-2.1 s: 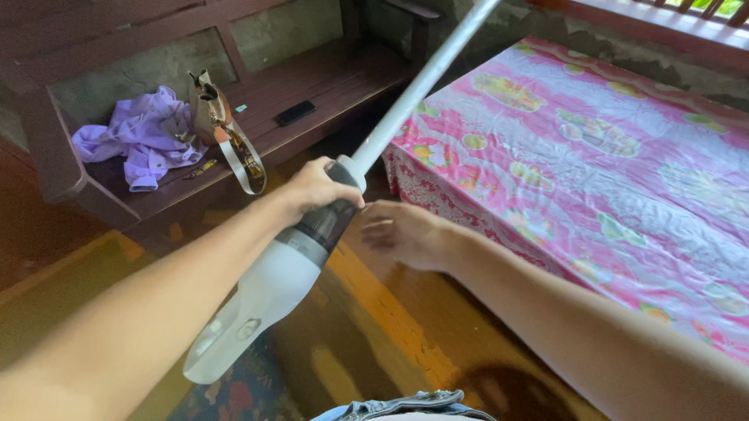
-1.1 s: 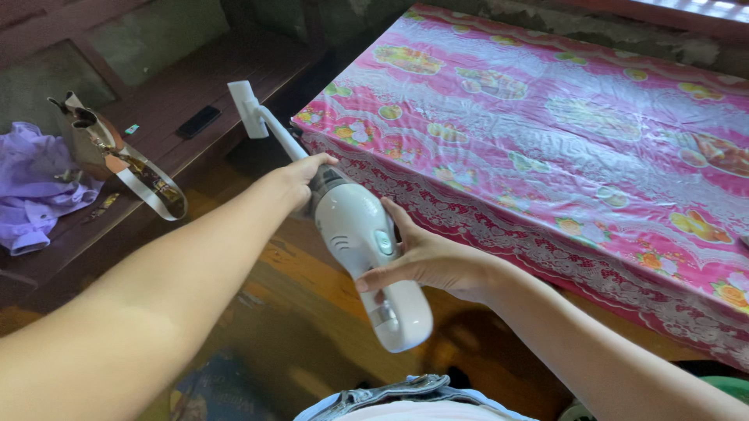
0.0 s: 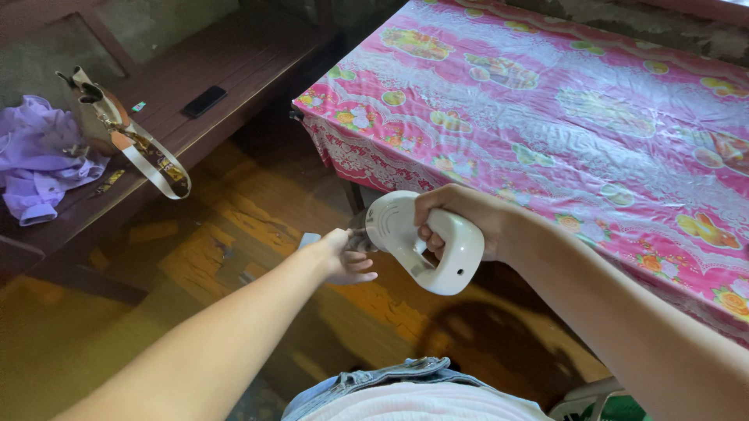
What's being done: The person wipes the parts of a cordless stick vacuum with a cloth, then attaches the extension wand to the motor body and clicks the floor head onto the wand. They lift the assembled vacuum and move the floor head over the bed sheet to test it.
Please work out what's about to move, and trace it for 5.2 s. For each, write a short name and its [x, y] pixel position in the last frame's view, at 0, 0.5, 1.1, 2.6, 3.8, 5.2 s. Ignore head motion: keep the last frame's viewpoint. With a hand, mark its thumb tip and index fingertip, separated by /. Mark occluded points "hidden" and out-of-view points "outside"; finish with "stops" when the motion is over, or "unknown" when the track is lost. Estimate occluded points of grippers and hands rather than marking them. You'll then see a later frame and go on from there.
white cordless stick vacuum: [365, 230] [370, 234] [380, 215] [377, 199] [321, 138] [331, 133]
left hand: [354, 233]/[367, 246] [363, 238]/[379, 243] [388, 250]/[401, 186] [350, 222]/[357, 199] [329, 166]/[351, 139] [373, 108]/[361, 42]
right hand: [417, 218]/[418, 224] [410, 232]/[402, 213] [429, 221]/[401, 181] [471, 114]/[458, 112] [357, 26]/[346, 34] outside

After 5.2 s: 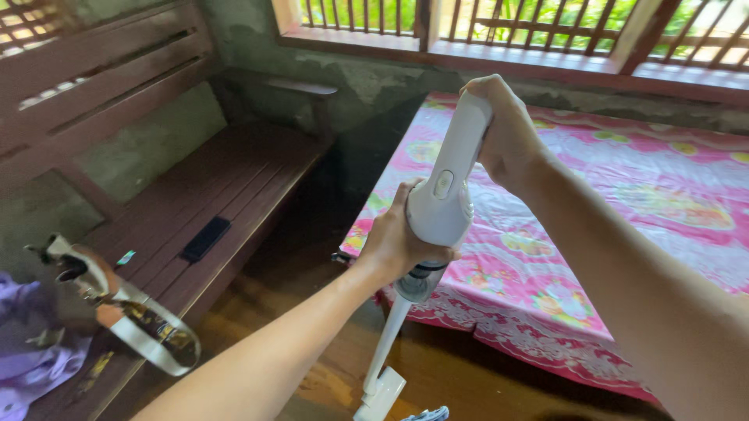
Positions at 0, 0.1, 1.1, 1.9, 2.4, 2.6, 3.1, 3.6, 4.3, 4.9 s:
white cordless stick vacuum: [410, 292] [420, 293] [445, 300] [487, 315] [483, 325] [489, 333] [472, 317] [536, 248] [685, 236] outside
left hand: [457, 257]/[422, 182] [471, 259]/[433, 183] [482, 222]/[465, 178] [523, 227]/[505, 205] [454, 316]/[470, 318] [458, 322]/[471, 317] [455, 298]/[459, 308] [540, 233]/[540, 253] [704, 227]/[695, 236] [633, 171]/[636, 192]
right hand: [477, 84]/[466, 92] [488, 84]/[476, 95] [496, 153]/[522, 110] [571, 231]/[531, 215] [634, 263]/[581, 248] [653, 268]/[602, 260] [686, 261]/[645, 233] outside/[737, 267] outside outside

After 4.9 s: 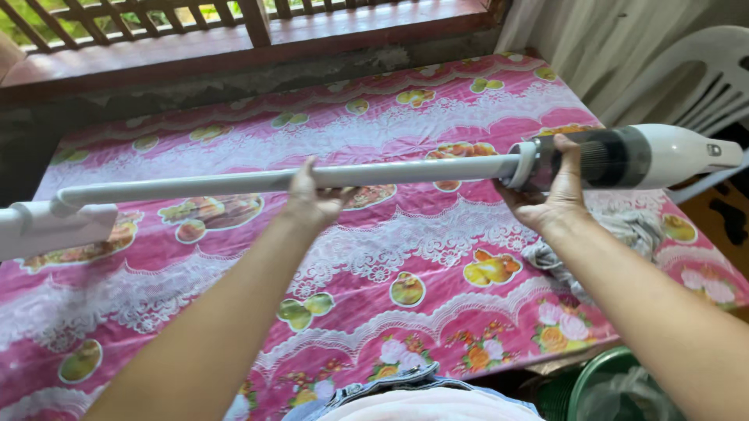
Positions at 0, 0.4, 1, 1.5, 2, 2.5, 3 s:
white cordless stick vacuum: [439, 171] [432, 183] [421, 202] [416, 222] [421, 214] [403, 223] [410, 220]
left hand: [311, 157]/[333, 171] [282, 194]/[314, 198] [277, 217]/[301, 220] [285, 244]/[312, 249] [211, 310]/[181, 313] [154, 382]/[118, 330] [182, 365]/[164, 307]
right hand: [562, 136]/[531, 150] [555, 137]/[530, 152] [528, 162]/[507, 179] [523, 180]/[513, 198] [457, 195]/[473, 189] [317, 262]/[298, 240] [325, 262]/[306, 237]

